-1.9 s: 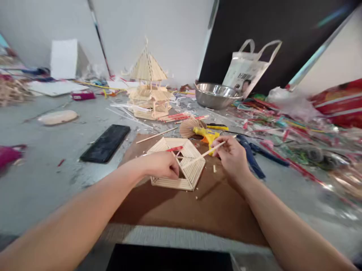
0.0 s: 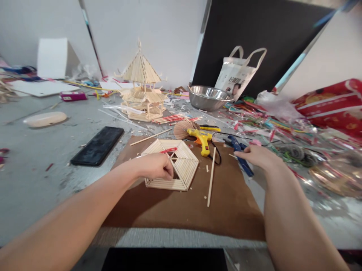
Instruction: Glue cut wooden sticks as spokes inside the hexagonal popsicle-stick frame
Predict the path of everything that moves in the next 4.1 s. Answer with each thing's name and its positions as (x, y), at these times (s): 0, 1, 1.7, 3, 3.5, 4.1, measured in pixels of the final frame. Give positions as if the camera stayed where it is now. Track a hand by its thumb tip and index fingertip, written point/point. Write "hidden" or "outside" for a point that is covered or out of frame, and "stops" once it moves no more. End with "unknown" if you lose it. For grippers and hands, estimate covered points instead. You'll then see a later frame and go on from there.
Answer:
yellow hot glue gun: (201, 139) (201, 139) (201, 139) (201, 141) (231, 127) (214, 155)
blue-handled cutting shears: (240, 151) (238, 144) (240, 147) stops
red and clear plastic wrapper strip: (169, 151) (169, 151) (169, 151) (180, 154) (189, 154) (212, 188)
right hand: (233, 152)/(244, 158) (236, 145)/(242, 144) (232, 146)/(226, 140) (207, 148)/(206, 147) (225, 140)/(223, 135) (217, 161)/(211, 165)

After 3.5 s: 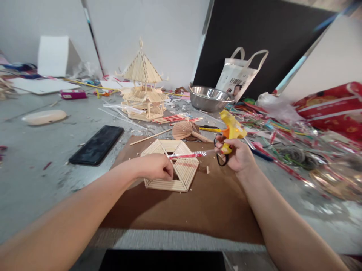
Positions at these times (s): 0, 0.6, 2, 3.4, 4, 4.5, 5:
yellow hot glue gun: (232, 128) (215, 156) (206, 164) (206, 164) (212, 161) (221, 144) (212, 142)
red and clear plastic wrapper strip: (189, 155) (213, 190) (240, 217) stops
left hand: (169, 180)/(171, 181) (169, 180)/(171, 181) (169, 179)/(171, 182) (170, 179)/(172, 182) (170, 179)/(172, 181) (171, 167)/(173, 169) (172, 155)/(170, 158)
right hand: (226, 141)/(224, 136) (217, 163)/(211, 166) (206, 174)/(201, 172) (206, 174)/(203, 171) (212, 169)/(212, 170) (218, 145)/(213, 147) unknown

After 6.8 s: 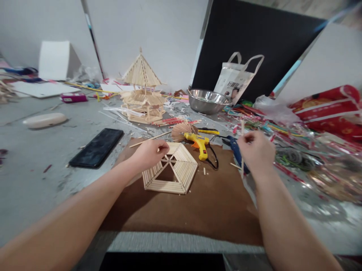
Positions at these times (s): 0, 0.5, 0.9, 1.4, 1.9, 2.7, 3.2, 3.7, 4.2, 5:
long wooden stick: (243, 148) (202, 151) (193, 169) (186, 176) (184, 179) (183, 180) (184, 181) stops
left hand: (167, 149)/(168, 152) (178, 160)/(179, 162) (174, 170)/(173, 172) (171, 174)/(171, 176) (169, 177)/(171, 179) (167, 179)/(170, 181) (170, 179)/(168, 182) (172, 180)/(168, 182) (171, 180)/(170, 181) (176, 180)/(170, 181)
right hand: (241, 140)/(242, 140) (207, 147)/(213, 145) (205, 153)/(204, 152) (199, 176)/(202, 180) (197, 179)/(200, 183) (196, 182)/(198, 185) (196, 183)/(198, 186) (196, 185)/(199, 187) stops

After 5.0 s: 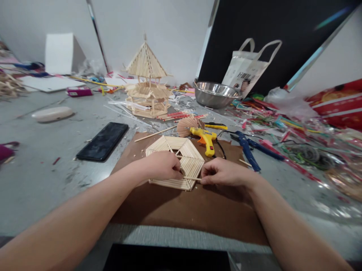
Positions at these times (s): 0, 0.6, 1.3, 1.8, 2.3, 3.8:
long wooden stick: (192, 178) (192, 178) (211, 155) (204, 135) (195, 115) (198, 104)
blue-handled cutting shears: (249, 148) (249, 148) (249, 148) (248, 146) (300, 108) (237, 126)
left hand: (182, 176)/(176, 176) (182, 175)/(176, 176) (188, 154)/(179, 159) (182, 141)/(175, 149) (176, 132)/(172, 142) (172, 129)/(168, 138)
right hand: (203, 183)/(206, 184) (203, 182)/(206, 184) (231, 137)/(229, 139) (243, 151)/(246, 153) (262, 128)/(260, 125) (223, 147)/(223, 135)

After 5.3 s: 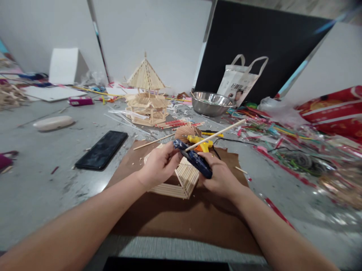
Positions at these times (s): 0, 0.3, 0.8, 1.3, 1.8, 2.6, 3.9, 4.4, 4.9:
long wooden stick: (212, 136) (211, 136) (207, 134) (212, 135) (208, 133) (210, 134) (211, 134) (209, 133) (211, 116)
left hand: (180, 155)/(179, 157) (179, 155)/(176, 160) (180, 152)/(180, 156) (186, 150)/(183, 160) (183, 149)/(182, 158) (185, 149)/(182, 159) (185, 149)/(181, 158) (184, 148)/(181, 158) (179, 142)/(177, 154)
right hand: (199, 175)/(193, 155) (199, 176)/(193, 157) (199, 172)/(195, 160) (200, 173)/(194, 154) (199, 173)/(195, 161) (200, 173)/(193, 158) (199, 173)/(194, 154) (199, 172)/(195, 162) (202, 172)/(196, 148)

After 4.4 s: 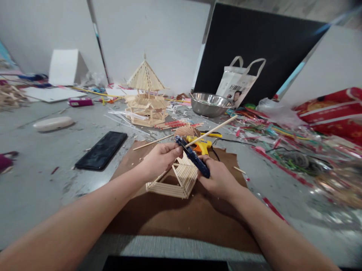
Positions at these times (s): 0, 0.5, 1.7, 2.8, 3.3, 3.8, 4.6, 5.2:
long wooden stick: (208, 133) (211, 116) (196, 152) (189, 166) (192, 168) (201, 172) (219, 199) (219, 199)
blue-handled cutting shears: (193, 157) (197, 155) (237, 158) stops
left hand: (183, 148)/(180, 158) (178, 142)/(176, 154) (182, 158)/(177, 162) (188, 167)/(179, 173) (191, 165)/(183, 175) (180, 155)/(177, 164) (177, 180)/(174, 180) (176, 183)/(174, 183)
right hand: (198, 172)/(194, 162) (201, 172)/(195, 148) (205, 155)/(203, 144) (192, 167)/(194, 172) (193, 169)/(192, 174) (201, 164)/(201, 170) (198, 177)/(200, 178) (199, 186)/(204, 186)

